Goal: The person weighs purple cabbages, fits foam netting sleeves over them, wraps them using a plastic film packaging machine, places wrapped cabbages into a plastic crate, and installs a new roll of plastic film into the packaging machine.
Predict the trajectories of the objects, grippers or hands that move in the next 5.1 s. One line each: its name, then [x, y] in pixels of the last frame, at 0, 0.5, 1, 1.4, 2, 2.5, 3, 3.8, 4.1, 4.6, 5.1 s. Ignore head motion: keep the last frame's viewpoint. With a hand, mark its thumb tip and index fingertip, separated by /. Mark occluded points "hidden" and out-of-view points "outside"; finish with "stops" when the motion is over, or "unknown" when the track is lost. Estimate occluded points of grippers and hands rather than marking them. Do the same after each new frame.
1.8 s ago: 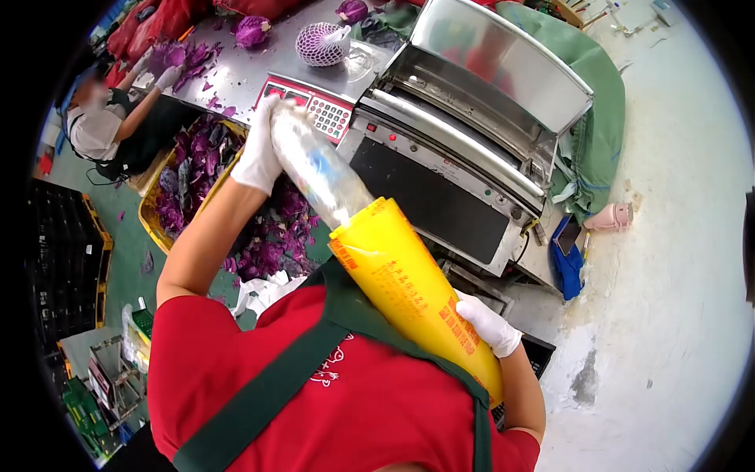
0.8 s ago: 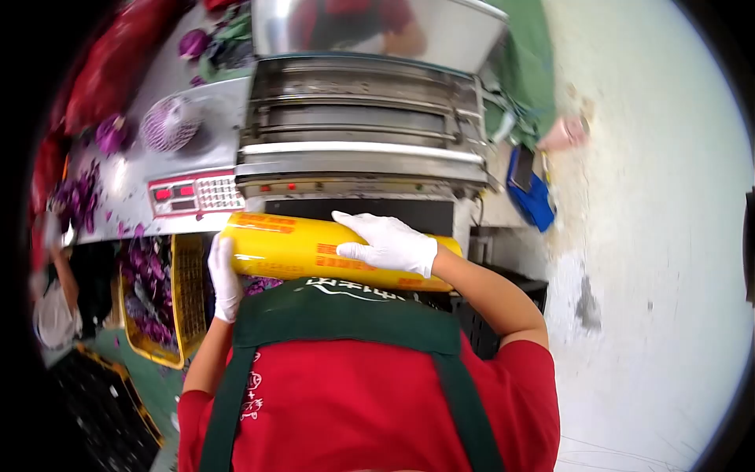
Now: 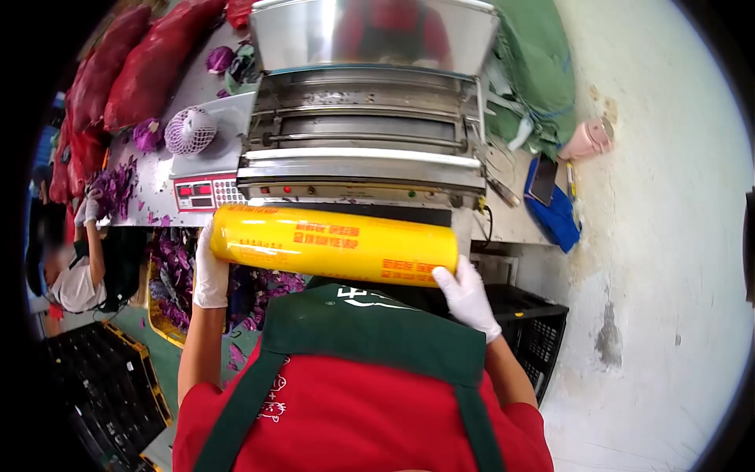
yellow plastic film roll: [335, 244] [364, 97] [372, 111] [370, 106] [371, 108] [367, 109] [359, 107] [368, 108] [366, 104] [358, 100] [360, 102]
left hand: [207, 220]/[223, 209] [268, 84]/[277, 86] [292, 95]/[296, 98] [315, 128]/[317, 85] [310, 122]/[320, 84] [301, 123]/[306, 85] [293, 102]/[294, 92] [313, 108]/[306, 105] [308, 111]/[308, 110] [315, 119]/[313, 112] [340, 122]/[337, 118]
right hand: [437, 269]/[442, 252] [462, 101]/[464, 93] [452, 119]/[452, 116] [472, 106]/[463, 89] [470, 129]/[460, 100] [469, 121]/[459, 93] unknown

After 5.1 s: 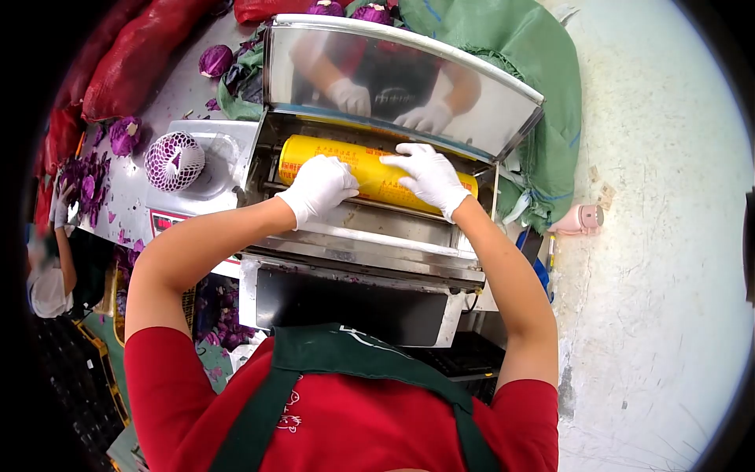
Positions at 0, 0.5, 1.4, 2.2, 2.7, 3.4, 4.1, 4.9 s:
scrap of clear plastic film: hidden hidden hidden hidden hidden hidden [395, 239] [351, 334]
left hand: [353, 193]/[350, 188] [382, 195]/[380, 184] [380, 197]/[379, 195] [381, 199]/[377, 196] [379, 202]/[382, 196] [318, 176]/[314, 174] [275, 226]/[267, 227] [307, 344]/[308, 354]
right hand: [401, 173]/[393, 162] [405, 200]/[407, 196] [437, 208]/[437, 199] [473, 211]/[483, 208] [457, 214]/[463, 203] [461, 219]/[474, 203] [524, 271]/[517, 270] [399, 368]/[398, 374]

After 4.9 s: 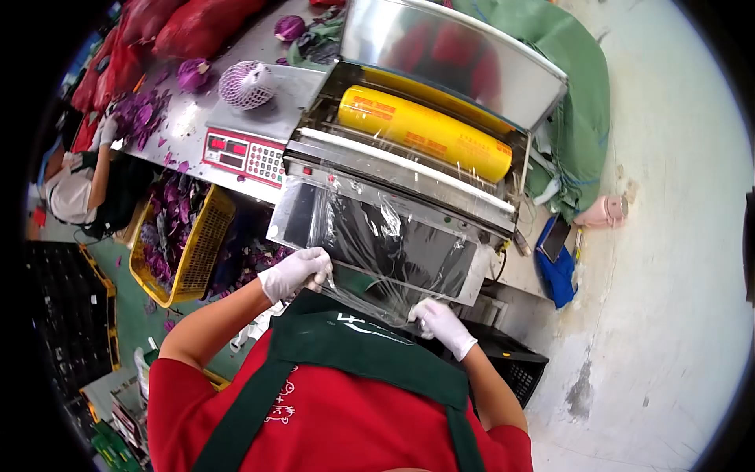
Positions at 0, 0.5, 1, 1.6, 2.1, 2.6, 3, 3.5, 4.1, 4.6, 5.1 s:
steel lid of the wrapping machine: [451, 59] [451, 59] [451, 59] [437, 42] [445, 53] [416, 112] [423, 121] stops
scrap of clear plastic film: [375, 260] [223, 286] [157, 242] hidden hidden hidden hidden hidden hidden hidden hidden
purple cabbage in white foam net: [247, 85] [247, 85] [247, 85] [247, 85] [247, 85] [247, 85] [247, 85] [247, 85] [247, 85] [261, 62] [443, 115]
left hand: [329, 259]/[326, 271] [212, 250]/[205, 229] [149, 236]/[154, 230] [163, 242]/[158, 241] [186, 225]/[190, 219] [284, 102]/[287, 114] [300, 104]/[301, 112] [263, 108]/[270, 110] [199, 97]/[202, 100] [239, 53]/[253, 51] [427, 75]/[433, 84]
right hand: [415, 312]/[414, 320] [229, 248]/[233, 229] [168, 253]/[157, 233] [427, 51]/[424, 44] [495, 24]/[500, 37] [452, 131]/[457, 130] [444, 150]/[448, 150] [489, 143]/[484, 138] [323, 37]/[318, 44] [283, 30]/[278, 47] [473, 88]/[452, 85]

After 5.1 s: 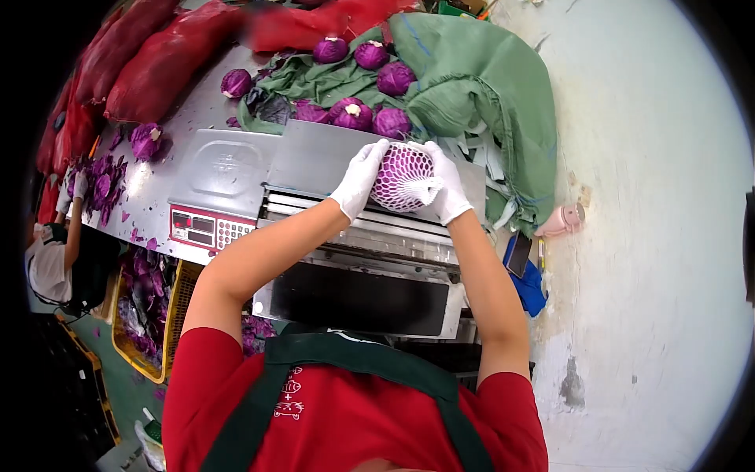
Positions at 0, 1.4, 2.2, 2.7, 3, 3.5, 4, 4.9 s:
purple cabbage in white foam net: [402, 177] [400, 182] [401, 172] [388, 289] [378, 308] [383, 307] [368, 346] [376, 369]
sheet of clear plastic film: hidden [386, 239] [403, 176] [383, 270] [374, 296] [387, 314] [369, 347] [382, 375]
left hand: [383, 140]/[389, 146] [319, 221]/[341, 215] [393, 191]/[400, 133] [379, 244]/[388, 281] [359, 282]/[363, 294] [320, 298]/[327, 312] [369, 334]/[374, 335] [367, 316]/[404, 342]
right hand: [428, 143]/[407, 144] [456, 243]/[454, 238] [423, 187]/[427, 146] [419, 313]/[396, 270] [405, 330]/[390, 297] [455, 319]/[440, 332] [372, 337]/[371, 341] [420, 399]/[441, 350]

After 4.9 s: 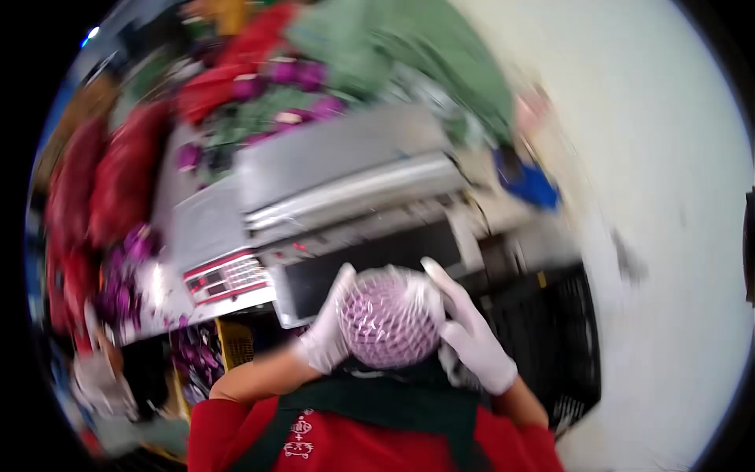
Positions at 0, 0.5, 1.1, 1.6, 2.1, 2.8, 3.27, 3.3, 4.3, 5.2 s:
purple cabbage in white foam net: [390, 317] [564, 310] [537, 297] hidden hidden hidden hidden hidden hidden hidden
purple cabbage: [140, 243] [140, 243] [140, 243] [137, 240] [142, 241] [204, 223] [194, 219] stops
white foam net sleeve: hidden hidden hidden hidden hidden hidden hidden hidden [294, 174] [269, 233]
sheet of clear plastic film: [390, 317] [568, 309] [536, 297] hidden hidden hidden hidden hidden hidden hidden
left hand: [352, 265]/[404, 278] [533, 302]/[522, 305] [289, 286]/[293, 270] [127, 233]/[119, 259] [125, 238]/[131, 243] [192, 226]/[186, 216] [168, 209]/[175, 220] [168, 208]/[174, 220] [295, 204]/[287, 197] [204, 227]/[207, 218]
right hand: [435, 325]/[441, 267] [581, 315]/[573, 303] [556, 264]/[566, 252] [486, 241]/[489, 242] [478, 245]/[477, 245] [500, 217]/[504, 209] [429, 95]/[421, 93] [417, 90]/[411, 88] [325, 139]/[309, 129] [223, 209]/[228, 225]

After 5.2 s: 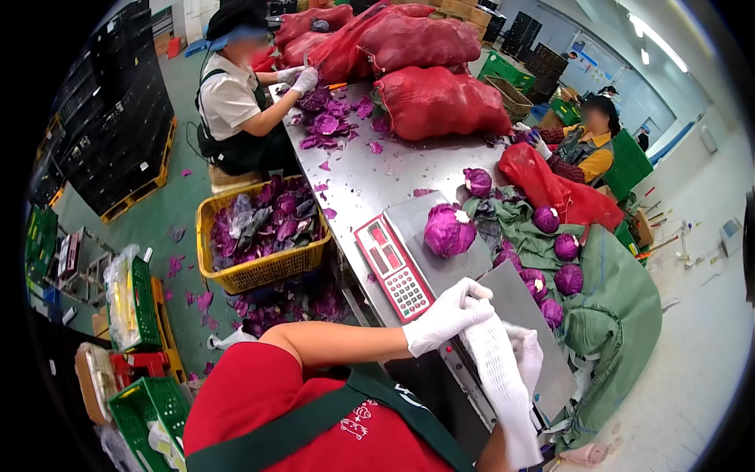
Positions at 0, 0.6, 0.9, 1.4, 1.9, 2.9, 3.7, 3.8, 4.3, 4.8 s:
purple cabbage: [449, 230] [449, 230] [449, 230] [439, 245] [399, 300] [538, 358] [535, 355] [537, 360] [545, 355] [545, 355]
white foam net sleeve: [501, 378] [506, 319] [444, 262] [443, 232] [402, 298] [539, 363] [537, 355] [538, 360] [546, 353] [546, 353]
left hand: [491, 312]/[491, 305] [462, 270]/[467, 281] [429, 228]/[424, 236] [422, 219]/[419, 218] [399, 240]/[428, 267] [557, 311]/[561, 328] [557, 330]/[556, 327] [558, 335]/[555, 330] [474, 319]/[489, 330] [528, 332]/[526, 336]
right hand: [512, 334]/[494, 332] [491, 295]/[482, 296] [474, 274]/[473, 280] [464, 243]/[459, 243] [467, 284]/[447, 290] [593, 363]/[577, 342] [566, 357]/[555, 345] [566, 359]/[553, 349] [537, 425]/[536, 411] [577, 423]/[575, 426]

